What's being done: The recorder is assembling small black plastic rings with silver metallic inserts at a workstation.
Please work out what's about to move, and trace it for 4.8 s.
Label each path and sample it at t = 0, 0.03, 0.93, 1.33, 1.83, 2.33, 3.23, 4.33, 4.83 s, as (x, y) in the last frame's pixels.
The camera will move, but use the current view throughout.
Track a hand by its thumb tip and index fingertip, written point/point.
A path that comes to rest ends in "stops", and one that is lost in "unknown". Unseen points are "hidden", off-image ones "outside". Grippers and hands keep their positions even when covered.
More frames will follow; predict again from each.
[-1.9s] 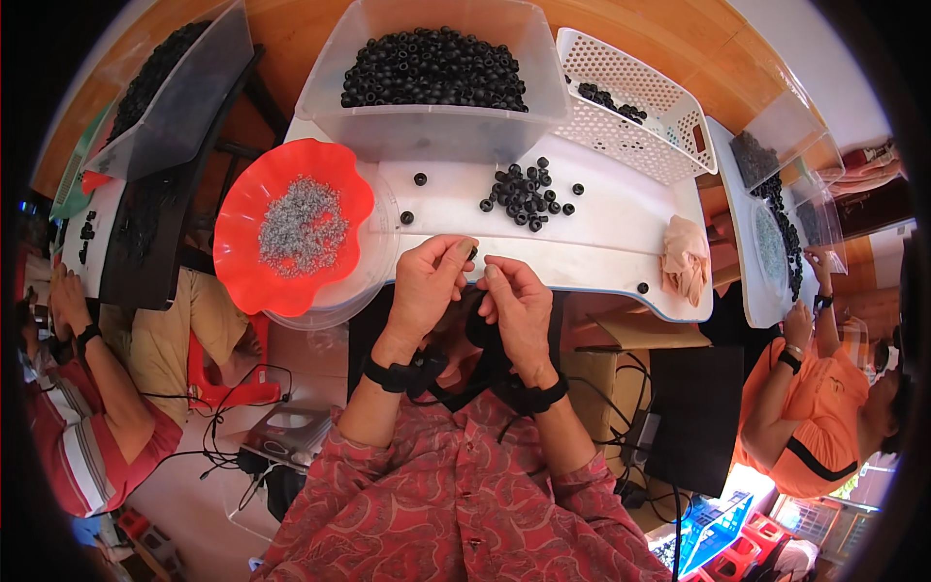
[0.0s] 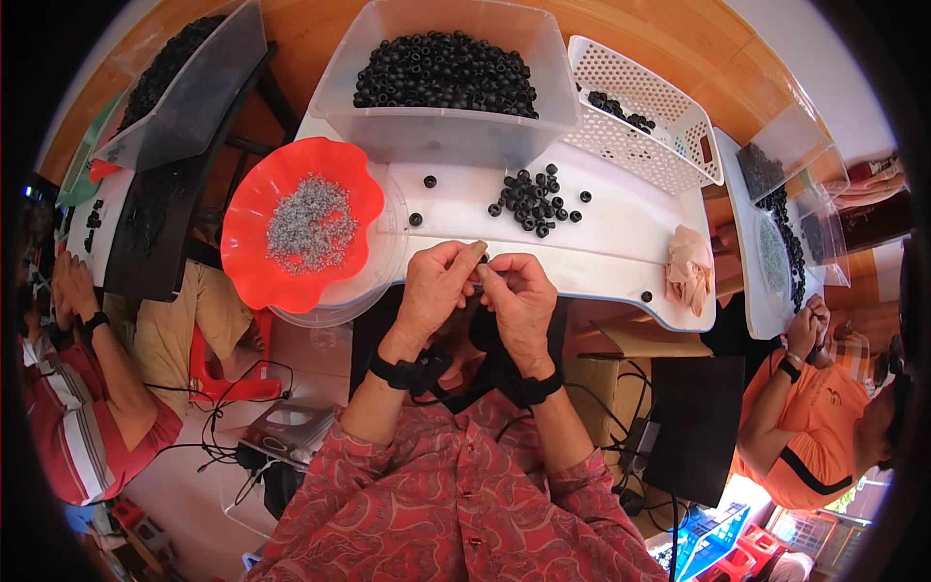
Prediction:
black plastic ring: (482, 259) (481, 259) (484, 263) (470, 253) (472, 259) (476, 262) (479, 274) (469, 283) (473, 286)
left hand: (479, 245)/(483, 265) (479, 246)/(483, 266) (472, 256)/(486, 252) (455, 252)/(472, 245) (455, 256)/(473, 243) (461, 260)/(473, 248) (465, 272)/(479, 263) (452, 276)/(470, 272) (456, 277)/(474, 276)
right hand: (484, 268)/(493, 265) (483, 268)/(493, 265) (494, 270)/(501, 267) (502, 263)/(512, 260) (503, 263)/(511, 260) (502, 265)/(509, 262) (488, 273)/(494, 271) (515, 283)/(507, 264) (527, 280)/(523, 267)

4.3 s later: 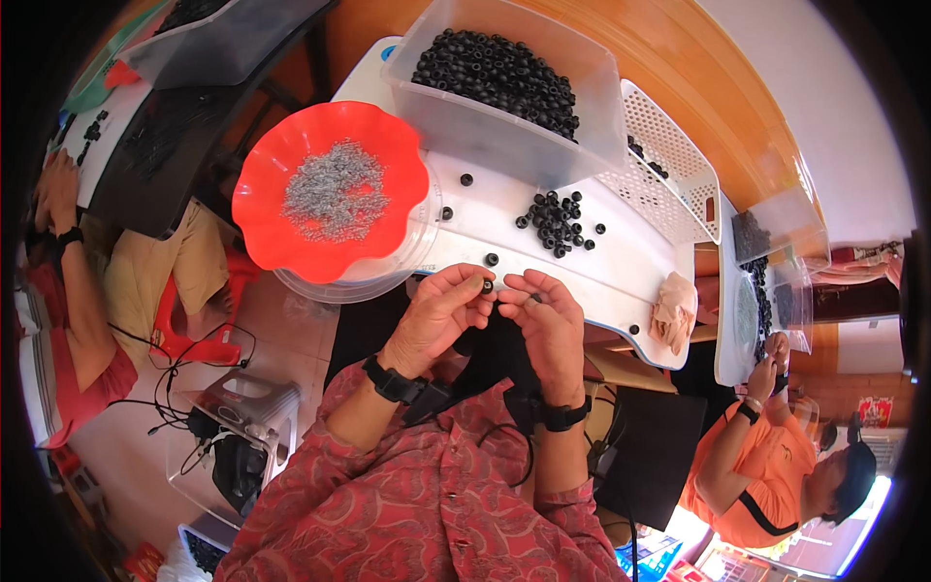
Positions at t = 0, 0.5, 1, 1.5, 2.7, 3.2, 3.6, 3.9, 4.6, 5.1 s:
black plastic ring: (487, 287) (491, 290) (504, 301) (504, 301) (506, 301) (507, 304) (506, 308) (501, 308) (491, 303) (484, 299)
small black plastic cap: (537, 297) (529, 296) (520, 296) (516, 293) (515, 301) (514, 305) (513, 310) (507, 311) hidden hidden
left hand: (473, 277)/(489, 276) (478, 278)/(493, 280) (492, 291)/(510, 291) (491, 290)/(509, 290) (494, 292)/(508, 290) (493, 296)/(508, 291) (493, 299)/(509, 296) (493, 301)/(506, 294) (501, 310)/(503, 300) (473, 285)/(490, 285)
right hand: (530, 295)/(524, 276) (541, 295)/(537, 282) (522, 302)/(523, 285) (521, 302)/(524, 284) (517, 308)/(521, 300) (516, 312)/(523, 306) (513, 316)/(521, 307) (510, 318)/(519, 308) (503, 319)/(507, 310) (514, 318)/(520, 310)

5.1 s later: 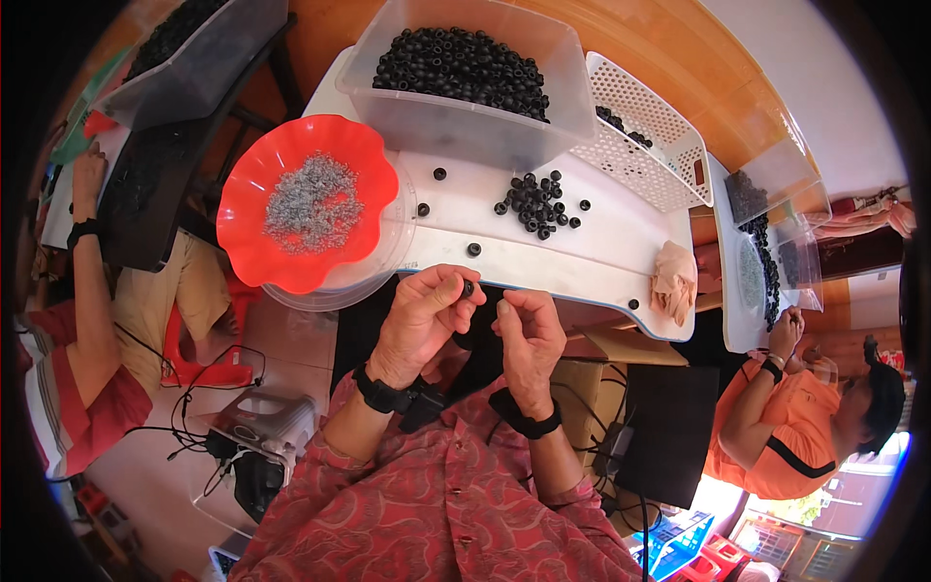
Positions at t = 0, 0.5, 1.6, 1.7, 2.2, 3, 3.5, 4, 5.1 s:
black plastic ring: (467, 290) (490, 264) (634, 126) (630, 121) hidden hidden hidden hidden hidden
black plastic ring: (473, 249) (473, 249) (473, 249) (473, 249) (473, 249) (482, 261) (473, 273) hidden hidden
left hand: (454, 277)/(473, 274) (477, 241)/(500, 247) (633, 104)/(634, 120) (635, 96)/(625, 113) (533, 266)/(533, 264) (477, 260)/(476, 251) (461, 267)/(479, 258) (465, 282)/(479, 272) (461, 292)/(469, 290)
right hand: (503, 305)/(507, 296) (507, 290)/(512, 283) (517, 274)/(521, 270) (517, 273)/(521, 270) (521, 274)/(527, 268) (547, 257)/(549, 252) (533, 245)/(535, 239) (465, 217)/(463, 210) (419, 201)/(415, 184)

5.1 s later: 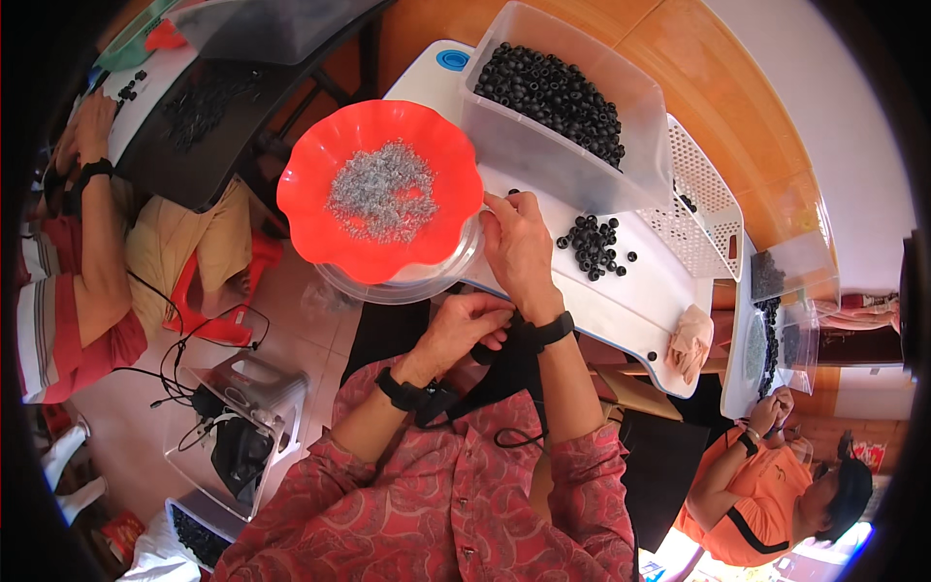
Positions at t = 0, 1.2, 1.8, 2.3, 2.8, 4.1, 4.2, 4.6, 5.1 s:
black plastic ring: hidden (516, 301) (531, 309) (532, 310) (529, 306) (543, 314) stops
left hand: (507, 313)/(512, 312) (501, 296)/(519, 283) (517, 300)/(529, 295) (518, 301)/(532, 299) (515, 297)/(529, 293) (531, 303)/(548, 298) stops
right hand: (489, 216)/(488, 199) (544, 298)/(536, 294) (541, 312)/(537, 303) (540, 311)/(541, 305) (593, 294)/(597, 290) (560, 312)/(559, 297) (558, 313)/(560, 296) (558, 318)/(557, 306) (545, 320)/(551, 309)

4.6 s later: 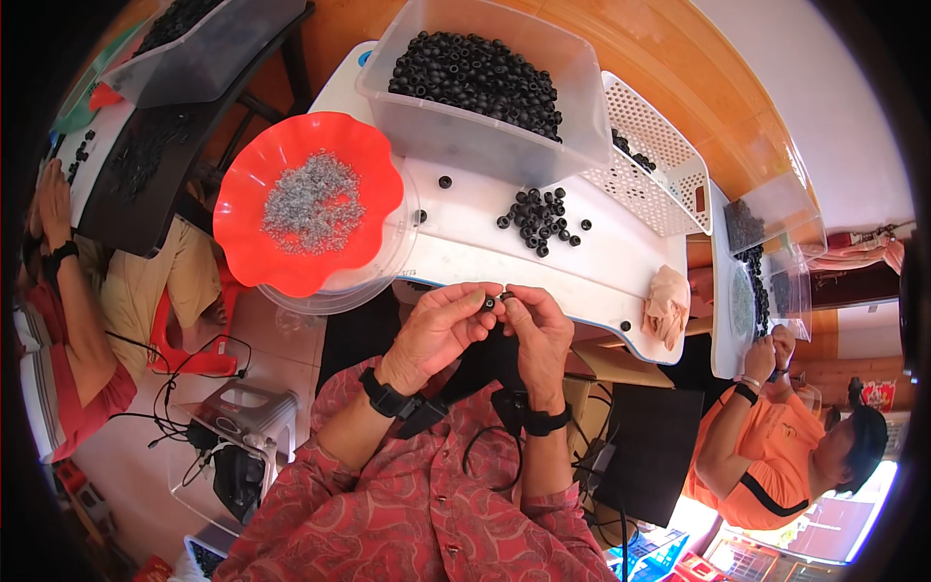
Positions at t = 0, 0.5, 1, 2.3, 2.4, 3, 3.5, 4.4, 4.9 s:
black plastic ring: (487, 304) (483, 299) (485, 300) (487, 310) (487, 310) (477, 315) (473, 305) stops
right hand: (510, 301)/(507, 289) (494, 305)/(498, 293) (497, 305)/(503, 296) (491, 322)/(493, 307) (495, 320)/(498, 307) (427, 333)/(477, 283) (428, 313)/(466, 282) (415, 325)/(471, 275) (437, 306)/(463, 284)

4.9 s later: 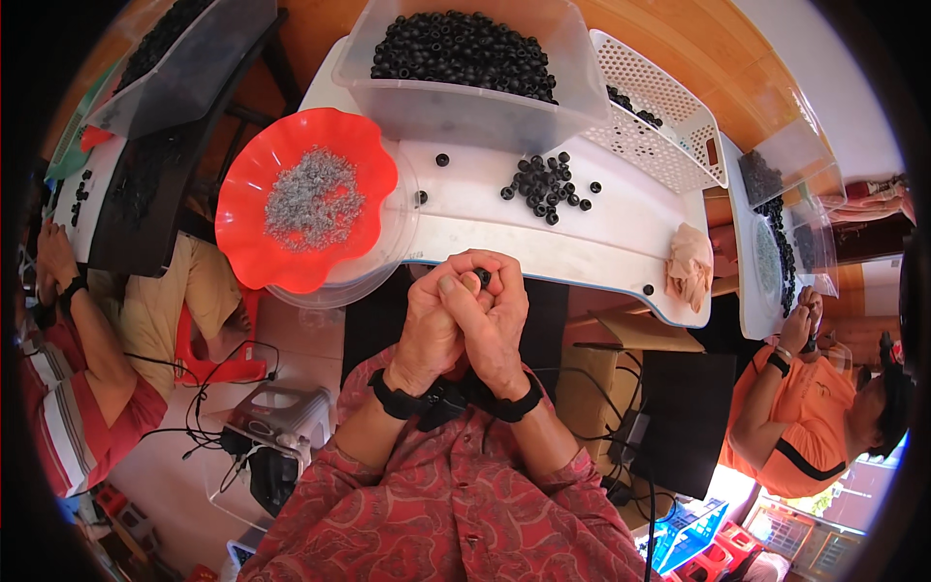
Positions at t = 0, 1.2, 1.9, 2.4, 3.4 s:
black plastic ring: (482, 276) hidden (502, 286) (500, 286) (488, 278)
left hand: (475, 280)/(490, 266) (481, 294)/(490, 286) (497, 295)/(504, 268) (496, 293)/(505, 271) (473, 271)/(489, 261)
right hand: (445, 285)/(471, 261) (489, 306)/(487, 290) (507, 295)/(514, 287) (509, 291)/(508, 268) (514, 291)/(515, 273)

